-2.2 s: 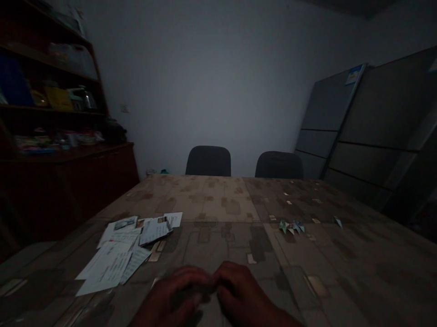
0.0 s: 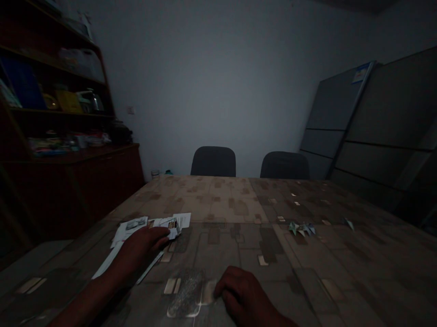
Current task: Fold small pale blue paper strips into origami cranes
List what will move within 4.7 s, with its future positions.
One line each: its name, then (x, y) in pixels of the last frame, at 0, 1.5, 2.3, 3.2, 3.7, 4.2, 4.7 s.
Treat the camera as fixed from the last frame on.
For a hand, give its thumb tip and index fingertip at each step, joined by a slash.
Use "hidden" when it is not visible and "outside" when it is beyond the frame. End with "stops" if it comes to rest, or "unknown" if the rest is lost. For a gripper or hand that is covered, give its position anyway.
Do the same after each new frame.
pale blue paper square with red blossom print: hidden hidden hidden hidden (193, 270) (207, 272) (217, 260)
printed paper square with dark brown side: hidden (169, 228) (169, 229) (166, 229) (198, 253) (209, 261) (168, 233)
right hand: (229, 296)/(215, 300) (228, 296)/(215, 300) (228, 295)/(217, 302) (229, 296)/(217, 302) (220, 267)/(217, 266) (225, 249)/(229, 266) (232, 250)/(233, 257)

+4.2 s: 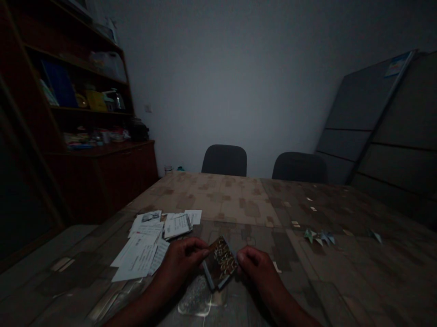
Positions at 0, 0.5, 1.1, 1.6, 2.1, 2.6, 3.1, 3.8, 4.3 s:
pale blue paper square with red blossom print: (218, 272) (227, 261) (227, 264) (213, 257) (217, 256) (241, 294) (254, 314) (254, 323) (254, 321)
printed paper square with dark brown side: (220, 261) (180, 228) (182, 228) stops
left hand: (209, 251)/(210, 254) (171, 225)/(177, 225) (169, 227)/(172, 231) (170, 230)/(175, 232) (172, 233)/(180, 233) (222, 295)/(231, 273) outside/(243, 318) outside outside/(248, 326)
right hand: (236, 251)/(240, 268) (243, 252)/(244, 259) (242, 254)/(240, 255) (227, 246)/(224, 245) (232, 246)/(227, 244) (265, 294)/(256, 293) (277, 323)/outside (277, 326)/outside outside

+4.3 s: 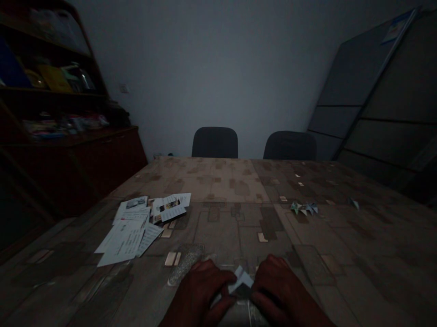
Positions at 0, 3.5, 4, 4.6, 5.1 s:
right hand: (252, 294)/(257, 302) (259, 286)/(261, 286) (260, 286)/(262, 286) (260, 287)/(259, 287) (247, 290)/(246, 295)

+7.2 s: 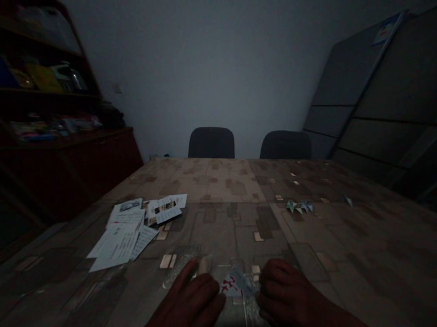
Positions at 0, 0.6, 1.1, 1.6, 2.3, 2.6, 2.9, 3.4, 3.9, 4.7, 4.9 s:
pale blue paper square with red blossom print: (235, 284) (235, 284) (229, 283) (235, 283) (233, 275) (226, 279) (227, 281) (230, 294) (231, 294) (238, 277) (236, 282)
left hand: (219, 311)/(225, 300) (211, 312)/(218, 303) (208, 312)/(215, 304) (206, 326)/(212, 303) (220, 275)/(224, 292) (219, 276)/(223, 284) (221, 276)/(226, 285) (213, 284)/(220, 294) (216, 284)/(221, 295) (209, 263)/(213, 241) (216, 281)/(226, 259)
right hand: (257, 297)/(263, 307) (258, 296)/(265, 306) (235, 293)/(242, 304) (265, 294)/(268, 306) (242, 297)/(241, 290) (239, 273)/(235, 279) (238, 276)/(234, 279) (250, 281)/(247, 286) (243, 281)/(243, 287) (246, 262)/(253, 271) (243, 268)/(252, 276)

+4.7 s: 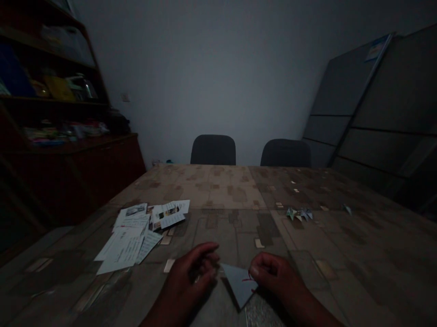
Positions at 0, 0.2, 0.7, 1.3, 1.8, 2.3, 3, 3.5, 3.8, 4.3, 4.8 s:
pale blue paper square with red blossom print: (240, 283) (238, 288) (238, 295) (237, 301) (233, 293) (234, 282) (233, 288) (230, 293) (230, 288) stops
left hand: (211, 268)/(215, 247) (218, 287)/(227, 265) (220, 283)/(228, 284) (221, 285)/(227, 292) (219, 278)/(221, 291) (229, 280)/(226, 256) (226, 301)/(223, 310) (209, 305)/(213, 320) (215, 302)/(217, 309) (214, 297)/(214, 304) (215, 296)/(213, 301)
right hand: (248, 268)/(254, 277) (244, 273)/(253, 283) (244, 279)/(248, 286) (244, 281)/(247, 290) (245, 296)/(242, 292) (247, 292)/(240, 276) (256, 292)/(238, 289) (244, 302)/(245, 313) (241, 294)/(245, 302) (241, 286)/(245, 289) (238, 285)/(244, 290)

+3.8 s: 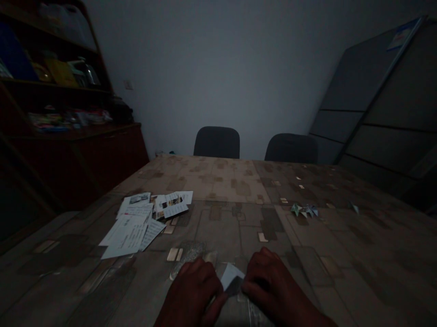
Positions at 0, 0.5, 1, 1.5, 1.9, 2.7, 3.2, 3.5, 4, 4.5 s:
left hand: (217, 291)/(219, 298) (215, 286)/(215, 293) (217, 285)/(215, 290) (214, 284)/(213, 289) (218, 300)/(227, 297) (227, 292)/(226, 301) (224, 296)/(231, 295) (227, 294)/(231, 295) (229, 293)/(233, 292) (215, 303)/(226, 298)
right hand: (242, 285)/(247, 293) (242, 277)/(246, 280) (240, 276)/(246, 281) (240, 274)/(245, 279) (242, 277)/(246, 281) (254, 265)/(253, 264) (255, 280)/(246, 250) (264, 278)/(250, 248) (253, 280)/(247, 247) (252, 273)/(246, 243)

